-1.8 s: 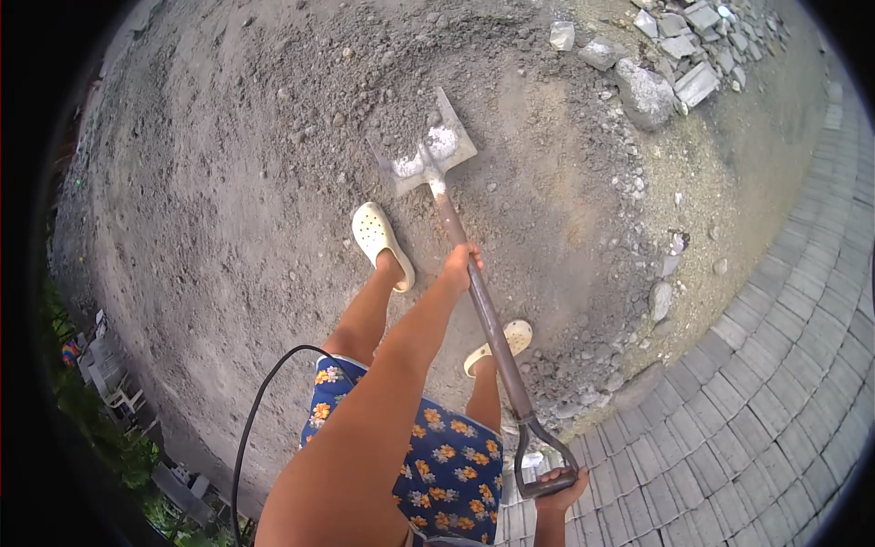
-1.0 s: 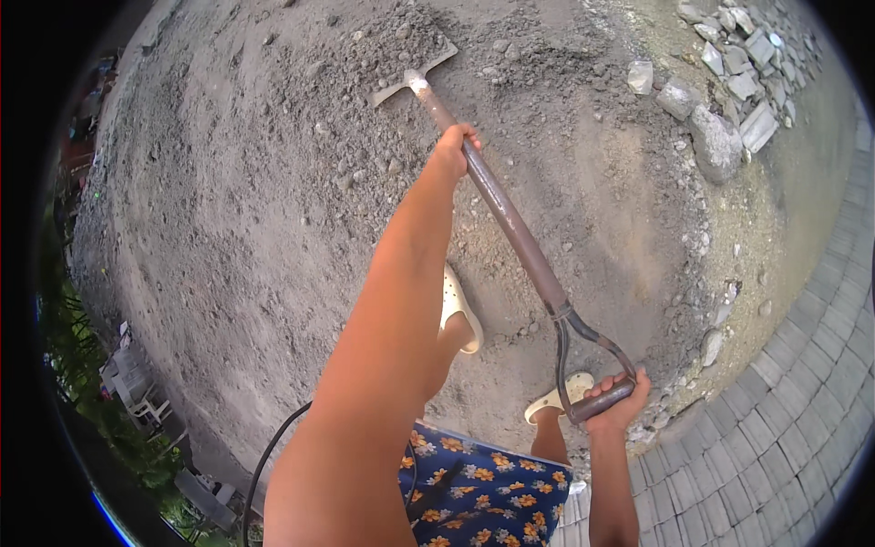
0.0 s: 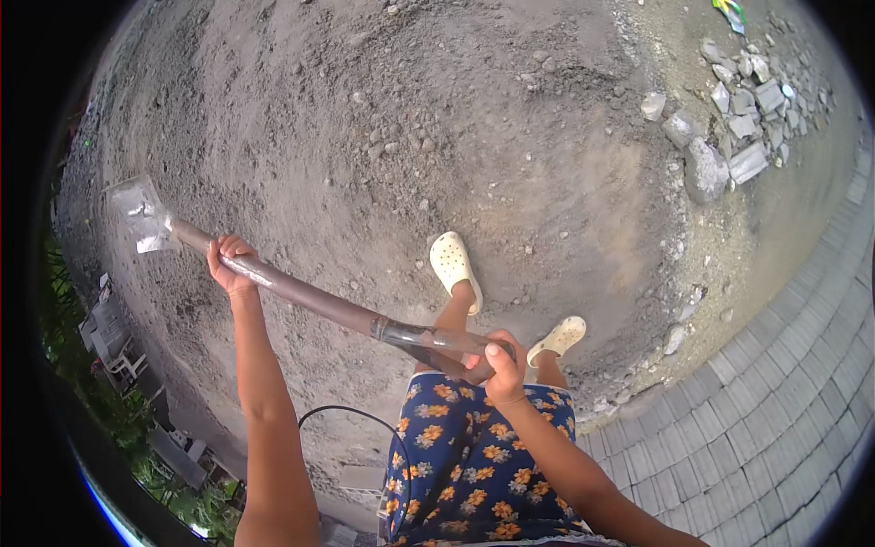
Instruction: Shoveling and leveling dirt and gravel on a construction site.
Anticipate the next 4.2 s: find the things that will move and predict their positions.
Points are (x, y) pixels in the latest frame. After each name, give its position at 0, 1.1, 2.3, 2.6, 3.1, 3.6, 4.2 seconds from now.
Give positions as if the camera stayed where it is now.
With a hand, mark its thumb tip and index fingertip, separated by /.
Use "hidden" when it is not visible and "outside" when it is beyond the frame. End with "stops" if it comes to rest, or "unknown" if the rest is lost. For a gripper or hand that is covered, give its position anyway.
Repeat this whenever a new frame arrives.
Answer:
metal shovel with D-handle: (262, 275) (566, 319) (577, 365) (546, 304) (552, 325) (562, 283) (580, 340)
left hand: (221, 238)/(227, 239) (567, 298)/(563, 303) (590, 363)/(586, 367) (551, 287)/(547, 291) (558, 308)/(556, 312) (557, 247)/(554, 252) (591, 329)/(588, 333)
right hand: (498, 348)/(487, 353) (669, 468)/(651, 473) (653, 517)/(636, 517) (644, 462)/(627, 467) (644, 472)/(627, 477) (677, 431)/(658, 437) (650, 498)/(632, 499)

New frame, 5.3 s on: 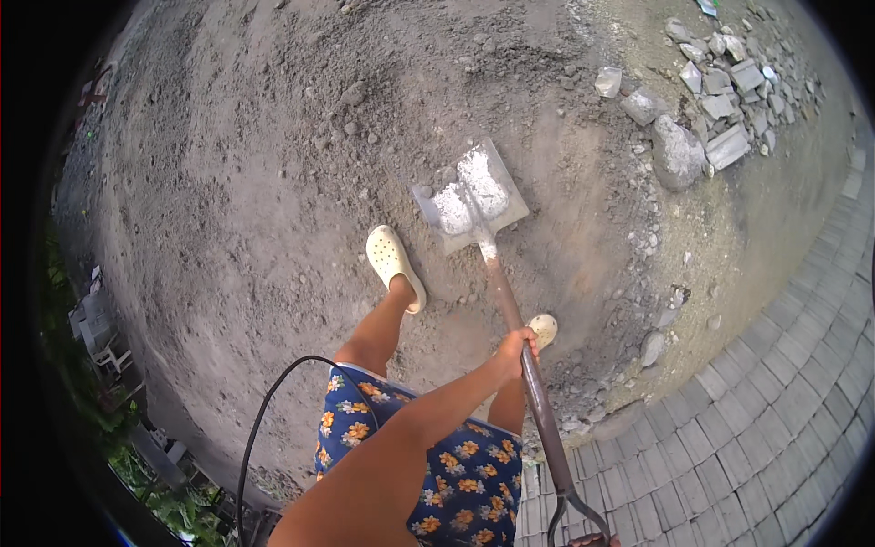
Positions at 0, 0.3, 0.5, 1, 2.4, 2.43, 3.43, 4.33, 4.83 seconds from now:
metal shovel with D-handle: (522, 342) (506, 270) (512, 236) (523, 327) (554, 320) (556, 305) (554, 318) (481, 128) (533, 305)
left hand: (535, 331)/(531, 334) (520, 257)/(517, 259) (517, 202)/(511, 206) (530, 305)/(527, 308) (563, 300)/(560, 304) (564, 286)/(559, 290) (562, 304)/(557, 310) (409, 82)/(402, 91) (541, 295)/(538, 296)
right hand: (618, 537)/(593, 534) (623, 491)/(599, 496) (659, 460)/(631, 466) (605, 516)/(584, 520) (654, 513)/(635, 517) (660, 503)/(640, 508) (665, 540)/(635, 543) (657, 427)/(647, 403) (594, 544)/(575, 543)

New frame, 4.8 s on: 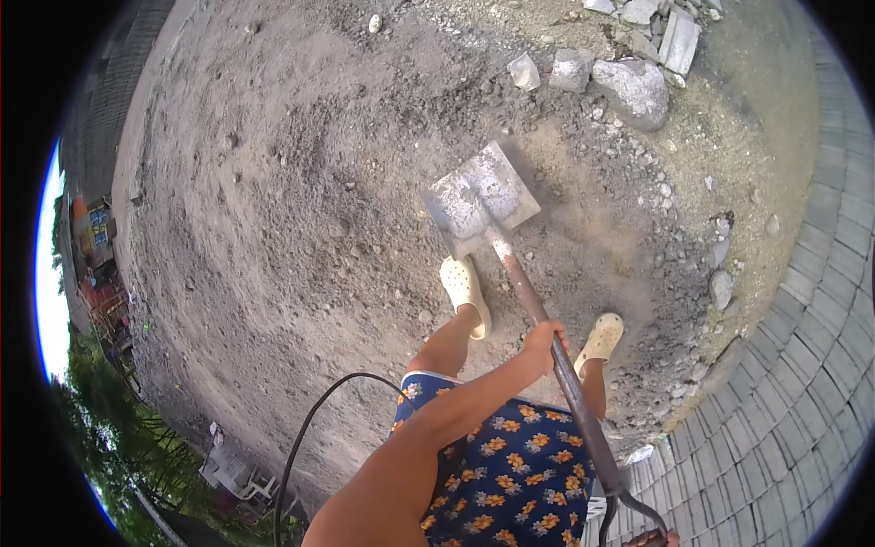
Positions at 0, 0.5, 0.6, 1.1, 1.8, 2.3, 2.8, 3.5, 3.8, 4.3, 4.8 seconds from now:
metal shovel with D-handle: (552, 341) (512, 232) (476, 250) (550, 333) (475, 222) (534, 333) (461, 264) (381, 294) (561, 306) (427, 242) (447, 319)
left hand: (561, 322)/(559, 325) (503, 196)/(499, 203) (452, 203)/(449, 210) (555, 312)/(553, 315) (461, 184)/(458, 192) (539, 309)/(537, 316) (461, 244)/(459, 251) (380, 272)/(379, 279) (563, 280)/(562, 290) (439, 216)/(436, 223) (448, 298)/(446, 306)
right hand: (678, 529)/(655, 533) (698, 399)/(679, 406) (698, 406)/(678, 402) (706, 516)/(684, 522) (688, 364)/(671, 371) (717, 484)/(696, 489) (711, 376)/(688, 399) (675, 417)/(658, 423) (826, 479)/(791, 488) (791, 370)/(744, 414) (712, 483)/(677, 498)

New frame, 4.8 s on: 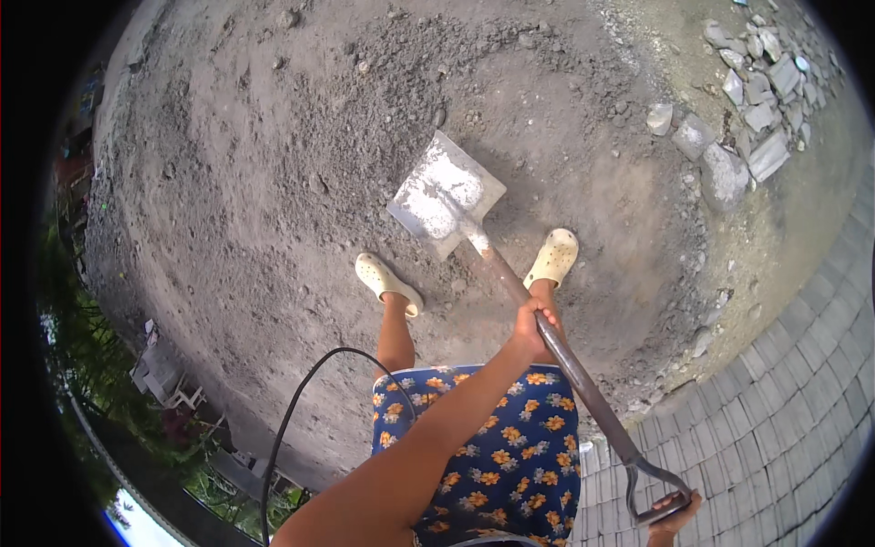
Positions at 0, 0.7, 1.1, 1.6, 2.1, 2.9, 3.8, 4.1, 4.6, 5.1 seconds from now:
metal shovel with D-handle: (541, 321) (530, 262) (592, 325) (454, 201) (303, 263) (318, 288) (502, 292) (402, 279) (243, 332) (615, 312)
left hand: (544, 300)/(542, 308) (518, 229)/(514, 236) (597, 301)/(594, 306) (443, 173)/(441, 180) (311, 235)/(312, 242) (307, 256)/(308, 259) (498, 270)/(496, 280) (406, 244)/(404, 251) (227, 298)/(231, 304) (627, 296)/(625, 298)
right hand: (700, 487)/(678, 493) (742, 439)/(720, 442) (735, 499)/(718, 503) (715, 268)/(699, 291) (479, 356)/(466, 369) (575, 368)/(560, 378) (709, 420)/(691, 433) (596, 392)/(579, 407) (330, 414)/(345, 402) (728, 508)/(711, 507)

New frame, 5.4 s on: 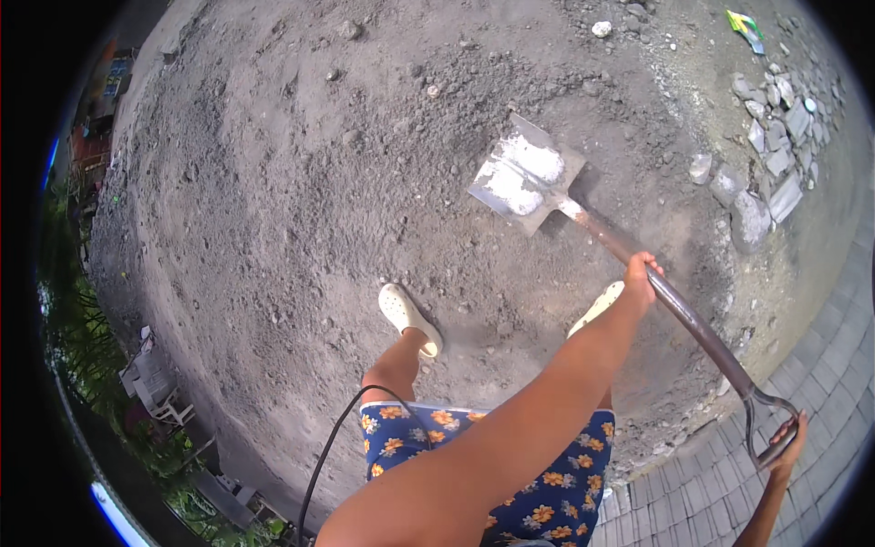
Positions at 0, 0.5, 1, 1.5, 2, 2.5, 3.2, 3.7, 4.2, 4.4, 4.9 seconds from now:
metal shovel with D-handle: (649, 272) (369, 182) (202, 344) (531, 376) (529, 329) (235, 320) (515, 392) (382, 303) (310, 292) (220, 336) (304, 385)
left hand: (649, 252)/(648, 256) (383, 158)/(383, 164) (204, 323)/(208, 325) (537, 345)/(534, 358) (536, 303)/(531, 311) (235, 282)/(239, 284) (509, 376)/(510, 382) (396, 273)/(393, 282) (324, 264)/(324, 269) (234, 311)/(236, 312) (309, 353)/(308, 358)
right hand: (806, 405)/(792, 421) (601, 137)/(610, 182) (256, 436)/(267, 421) (693, 535)/(671, 542) (680, 502)/(661, 509) (310, 436)/(331, 422) outside (571, 459)/(563, 475) (364, 309)/(379, 335) (226, 405)/(228, 395) (423, 503)/(412, 506)

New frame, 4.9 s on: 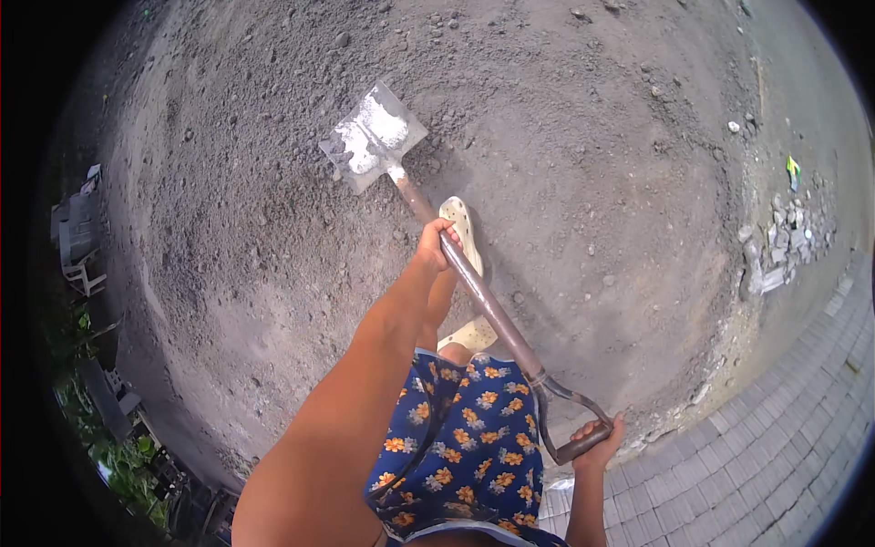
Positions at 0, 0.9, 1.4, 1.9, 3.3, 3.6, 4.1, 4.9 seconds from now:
metal shovel with D-handle: (453, 253) (450, 255) (296, 277) (525, 378) (395, 333) (486, 362) (327, 297) (262, 380)
left hand: (451, 218)/(447, 224) (461, 234)/(456, 237) (277, 230)/(277, 235) (537, 365)/(533, 370) (396, 298)/(392, 303) (489, 341)/(486, 350) (337, 274)/(334, 277) (263, 333)/(261, 337)
right hand: (624, 414)/(600, 424) (556, 447)/(536, 450) (447, 436)/(452, 427) outside (539, 470)/(523, 477) (632, 512)/(616, 518) (445, 441)/(434, 449) (360, 486)/(353, 486)

